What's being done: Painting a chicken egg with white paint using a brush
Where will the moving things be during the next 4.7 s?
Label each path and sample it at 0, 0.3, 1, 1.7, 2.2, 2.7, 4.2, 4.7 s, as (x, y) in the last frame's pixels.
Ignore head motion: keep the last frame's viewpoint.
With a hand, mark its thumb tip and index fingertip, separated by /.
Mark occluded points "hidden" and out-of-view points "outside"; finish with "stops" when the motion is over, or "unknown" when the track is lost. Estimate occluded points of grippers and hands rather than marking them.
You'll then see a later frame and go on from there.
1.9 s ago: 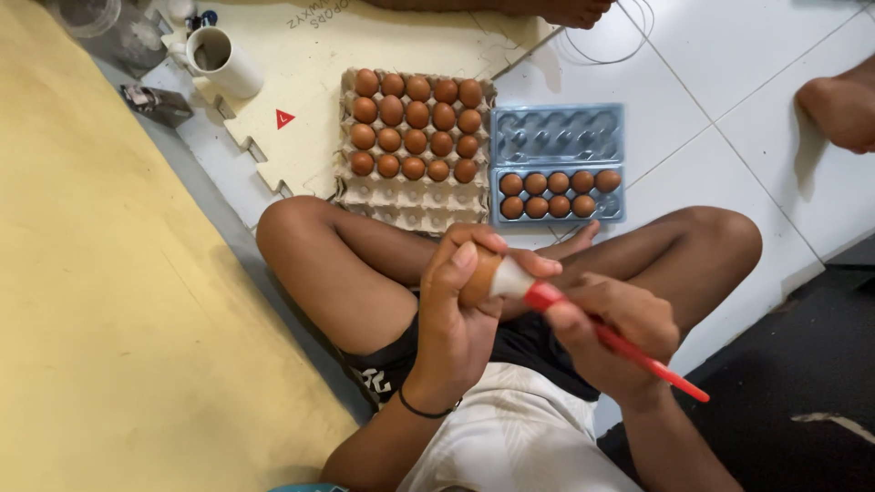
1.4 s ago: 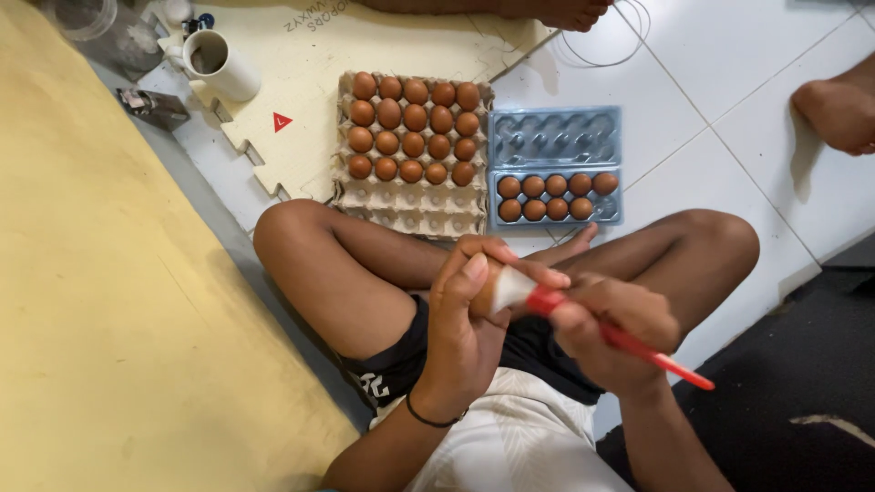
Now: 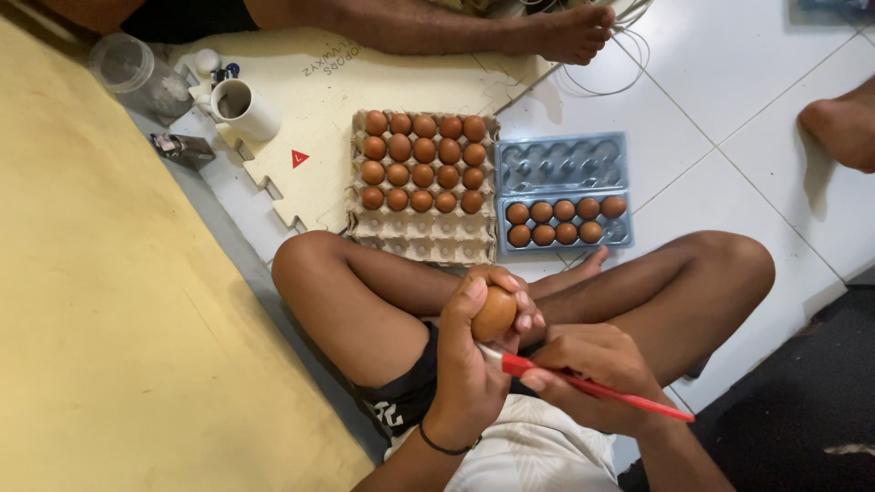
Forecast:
red-handled paintbrush with white bristles: (584, 384) (588, 377) (579, 385) (596, 369) (606, 347) (599, 351) (586, 376) (590, 372)
right hand: (528, 378)/(533, 373) (537, 366)/(532, 359) (521, 375)/(535, 378) (554, 382)/(543, 349) (563, 337)/(566, 308) (555, 337)/(558, 314) (532, 370)/(532, 364) (543, 367)/(546, 364)

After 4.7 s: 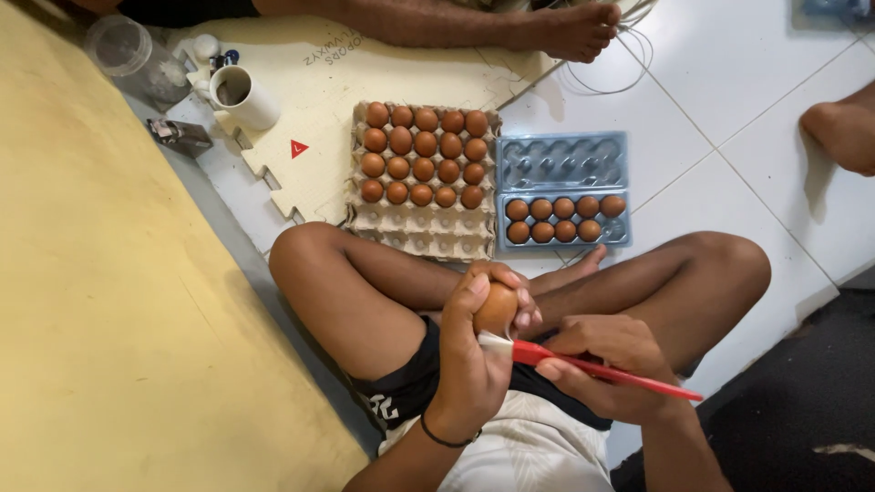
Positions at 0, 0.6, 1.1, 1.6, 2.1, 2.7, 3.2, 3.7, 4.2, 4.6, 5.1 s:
red-handled paintbrush with white bristles: (591, 368) (609, 341) (602, 339) (603, 339) (600, 342) (582, 361) (590, 347) (597, 344) (593, 342) (581, 361) (581, 356)
left hand: (484, 282)/(511, 292) (481, 281)/(507, 289) (477, 281)/(506, 288) (477, 281)/(503, 289) (478, 279)/(505, 290) (477, 279)/(503, 289) (479, 277)/(505, 288) (477, 279)/(504, 289) (471, 276)/(503, 288) (478, 278)/(505, 289) (471, 269)/(500, 286)
right hand: (543, 363)/(546, 360) (565, 327)/(568, 325) (559, 324)/(556, 323) (562, 326)/(563, 325) (555, 329)/(561, 336) (532, 363)/(532, 356) (541, 340)/(545, 334) (553, 334)/(556, 334) (552, 336)/(553, 335) (533, 360)/(530, 353) (535, 357)/(541, 349)

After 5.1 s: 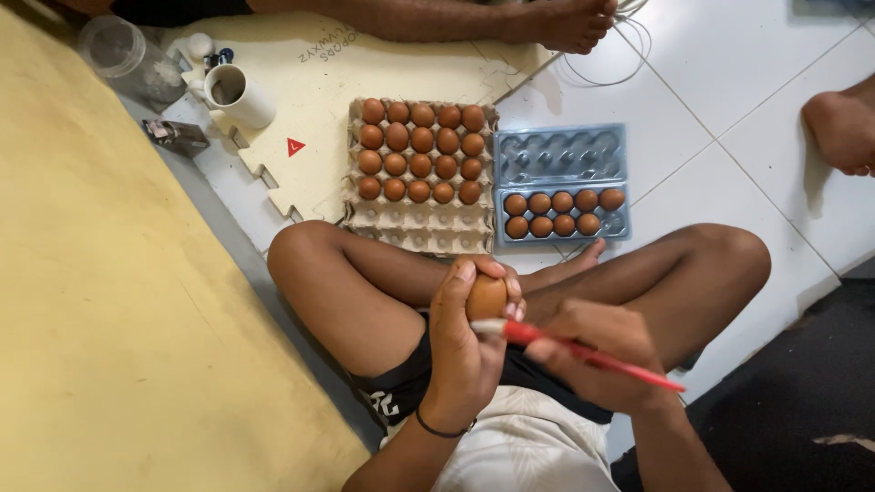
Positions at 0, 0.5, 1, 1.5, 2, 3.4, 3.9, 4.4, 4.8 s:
red-handled paintbrush with white bristles: (578, 351) (578, 358) (573, 350) (568, 354) (573, 347) (578, 341) (602, 332) (593, 336) (574, 346)
left hand: (468, 265)/(497, 282) (467, 266)/(497, 280) (466, 265)/(497, 278) (466, 266)/(494, 278) (466, 263)/(494, 278) (464, 263)/(494, 276) (476, 267)/(503, 256) (469, 265)/(498, 265) (462, 262)/(494, 263)
right hand: (533, 353)/(538, 345) (534, 361)/(532, 354) (539, 343)/(540, 340) (521, 351)/(544, 370) (535, 344)/(533, 336) (541, 331)/(546, 334) (568, 308)/(568, 318) (557, 318)/(553, 311) (537, 339)/(539, 340)

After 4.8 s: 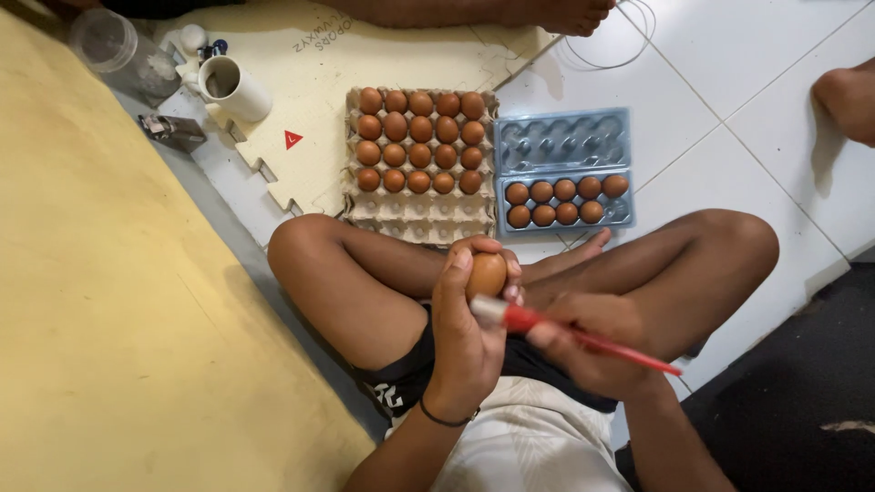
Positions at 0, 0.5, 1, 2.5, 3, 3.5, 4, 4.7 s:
right hand: (537, 330)/(540, 330) (532, 321)/(535, 324) (531, 325)/(534, 328) (529, 315)/(530, 321) (513, 319)/(518, 328) (511, 325)/(516, 329) (537, 313)/(540, 324) (539, 305)/(540, 318)

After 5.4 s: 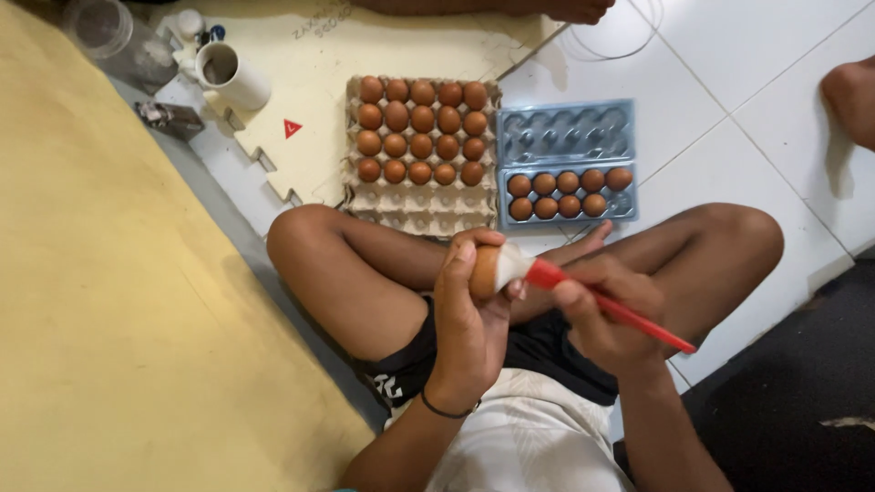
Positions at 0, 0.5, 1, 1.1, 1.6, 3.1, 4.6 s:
red-handled paintbrush with white bristles: (596, 299) (586, 312) (575, 334) (600, 301) (587, 312) (600, 299) (574, 323)
right hand: (564, 278)/(557, 284) (544, 296)/(543, 303) (528, 312)/(528, 315) (570, 279)/(562, 287) (542, 297)/(544, 307) (566, 276)/(557, 281) (521, 309)/(530, 317)

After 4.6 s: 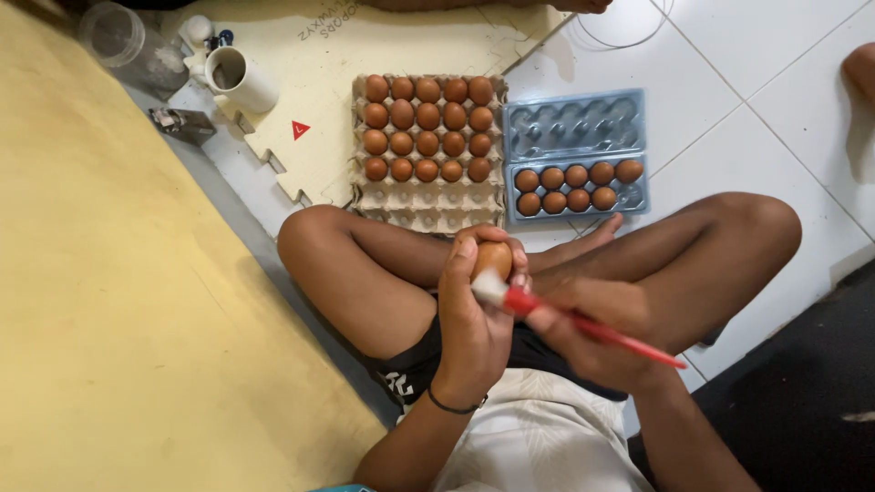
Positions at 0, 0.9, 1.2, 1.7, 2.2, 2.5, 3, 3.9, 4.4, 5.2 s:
red-handled paintbrush with white bristles: (578, 321) (581, 320) (581, 320) (588, 322) (608, 297) (611, 291) (594, 298) (576, 306) (593, 296) (584, 306)
right hand: (524, 307)/(533, 315) (531, 303)/(541, 312) (529, 303)/(535, 310) (522, 303)/(531, 310) (573, 271)/(568, 278) (576, 268)/(569, 278) (551, 280)/(550, 289) (524, 293)/(527, 299) (548, 276)/(546, 285) (539, 290)/(539, 298)

